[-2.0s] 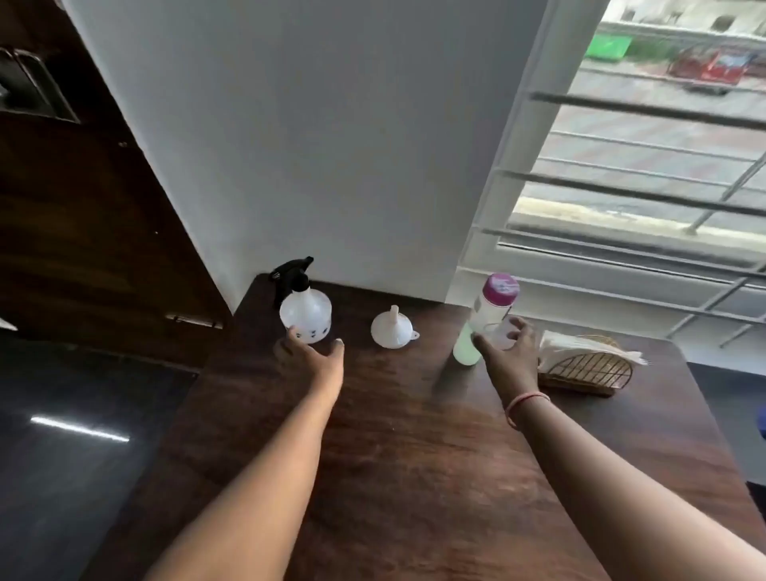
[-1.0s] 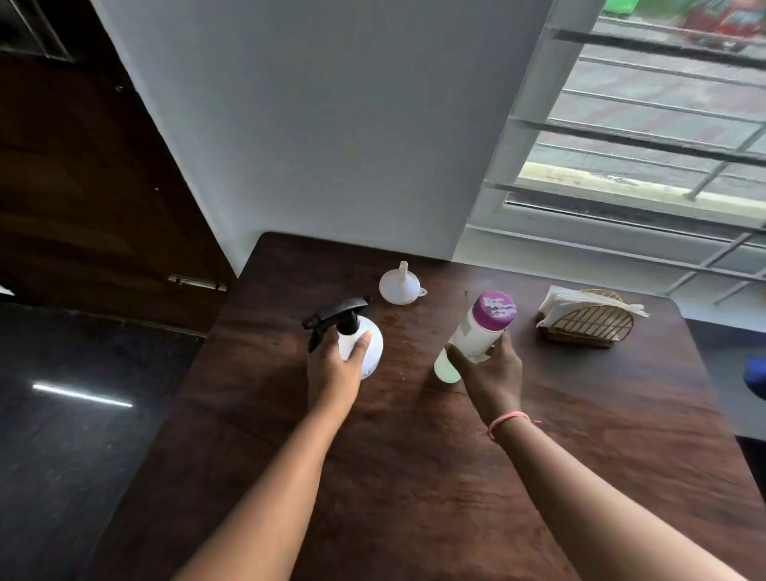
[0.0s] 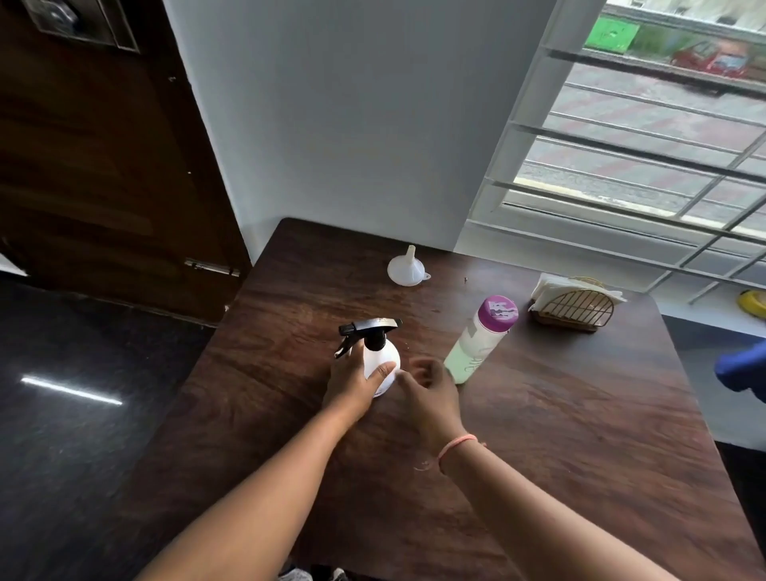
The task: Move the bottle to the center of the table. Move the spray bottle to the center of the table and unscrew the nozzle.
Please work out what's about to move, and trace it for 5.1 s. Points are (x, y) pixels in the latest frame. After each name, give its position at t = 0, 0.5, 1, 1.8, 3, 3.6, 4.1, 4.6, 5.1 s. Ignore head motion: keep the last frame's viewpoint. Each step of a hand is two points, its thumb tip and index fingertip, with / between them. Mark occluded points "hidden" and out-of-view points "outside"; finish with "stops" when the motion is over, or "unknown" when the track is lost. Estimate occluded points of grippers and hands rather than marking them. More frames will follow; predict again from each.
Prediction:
white spray bottle body: (381, 365) (377, 348) (372, 334) (363, 311) (354, 343) (343, 346) (341, 346) (338, 336) (342, 336)
black spray nozzle with tube: (367, 332) (423, 257) (404, 231) (434, 229) (405, 226) (315, 190) (326, 165) (415, 236) (387, 319)
left hand: (394, 364)/(370, 341) (384, 349)/(355, 301) (345, 309)/(369, 318) (325, 300)/(387, 335) (358, 345)/(354, 328) (351, 340)/(338, 323) (349, 337)/(335, 320) (350, 329)/(334, 312) (351, 331)/(335, 316)
right hand: (399, 372)/(411, 364) (400, 274)/(397, 291) (387, 254)/(383, 267) (386, 235)/(387, 244) (358, 239)/(365, 251) (289, 231)/(284, 232) (307, 221)/(296, 201) (389, 264)/(391, 264) (379, 334)/(392, 328)

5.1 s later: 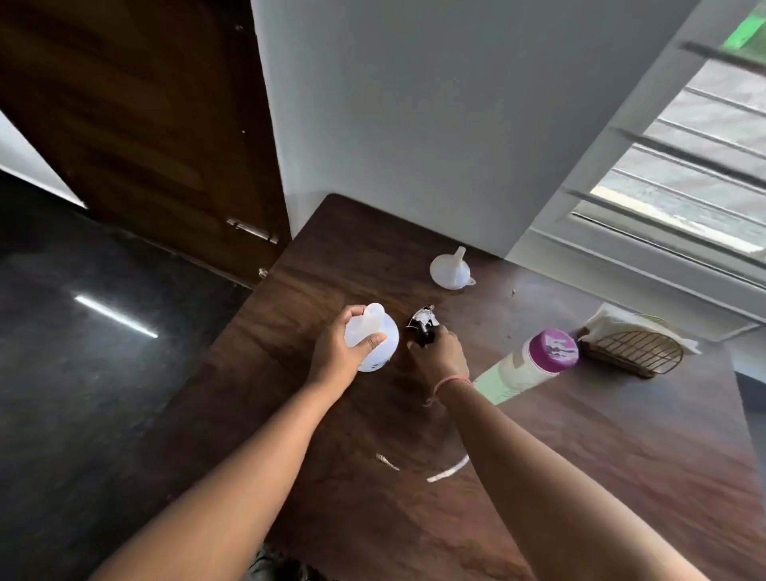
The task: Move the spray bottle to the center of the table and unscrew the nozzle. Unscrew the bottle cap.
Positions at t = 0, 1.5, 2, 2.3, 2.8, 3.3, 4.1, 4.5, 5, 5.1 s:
tall clear bottle: (518, 373) hidden hidden hidden (540, 385) (547, 387) (543, 386) (542, 379) (551, 381) (556, 385)
purple bottle cap: (554, 350) (563, 352) (566, 352) (566, 350) (568, 356) (557, 345) (581, 359) (617, 354) (549, 423) (548, 422)
right hand: (410, 340)/(425, 335) (533, 343)/(555, 338) (526, 348)/(546, 333) (525, 349)/(545, 330) (530, 370)/(532, 333) (570, 352)/(586, 289) (540, 369)/(553, 326) (581, 356)/(593, 338) (525, 432)/(539, 395) (516, 425)/(538, 375)

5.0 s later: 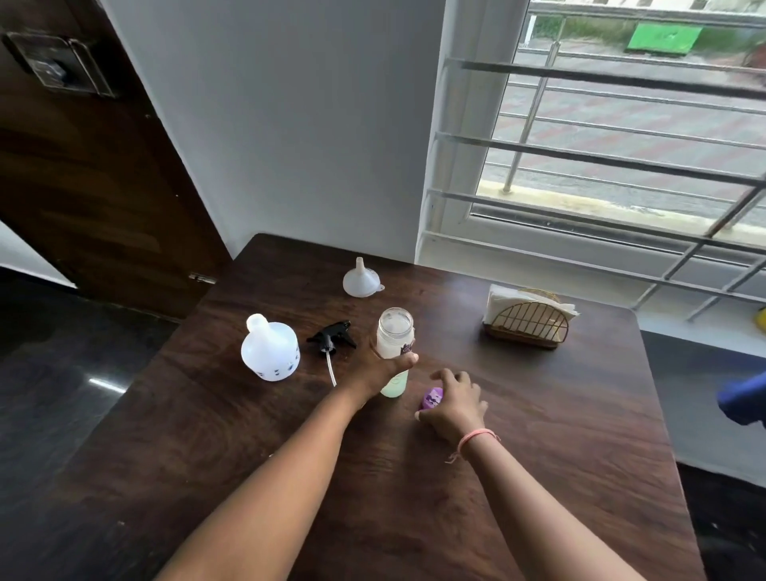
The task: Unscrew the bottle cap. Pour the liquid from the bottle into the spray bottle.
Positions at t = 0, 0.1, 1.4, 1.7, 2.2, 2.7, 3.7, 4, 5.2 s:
tall clear bottle: (394, 351) (395, 353) (400, 332) (400, 333) (344, 295) (308, 283) (336, 313) (337, 305) (330, 283)
white plastic funnel: (361, 280) (361, 280) (340, 230) (257, 256) (241, 284) (251, 291) (262, 306) stops
left hand: (421, 359)/(410, 337) (426, 364)/(407, 322) (323, 221)/(326, 221) (260, 271)/(266, 261) (226, 258)/(261, 270) (225, 266)/(252, 292) (222, 272)/(245, 277) (218, 273)/(239, 274) (218, 278)/(238, 278)
right hand: (415, 411)/(431, 377) (398, 404)/(421, 357) (376, 336)/(403, 312) (379, 335)/(403, 312) (326, 293)/(345, 269) (286, 285)/(306, 260) (300, 314)/(302, 280) (300, 313)/(301, 274) (298, 302)/(294, 263)

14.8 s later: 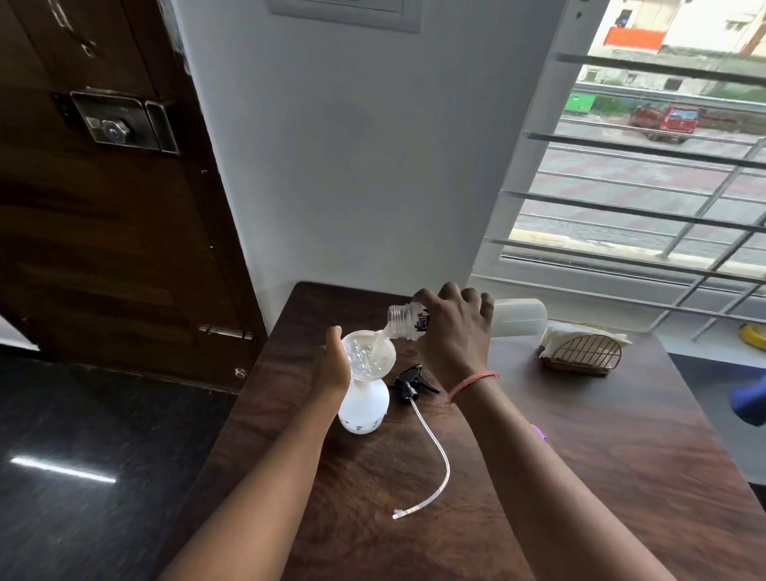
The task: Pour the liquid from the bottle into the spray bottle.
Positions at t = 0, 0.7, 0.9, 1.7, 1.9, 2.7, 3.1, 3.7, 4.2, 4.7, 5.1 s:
tall clear bottle: (467, 319) (466, 320) (466, 320) (467, 318) (466, 317) (466, 314) (468, 314) (469, 313) (467, 307) stops

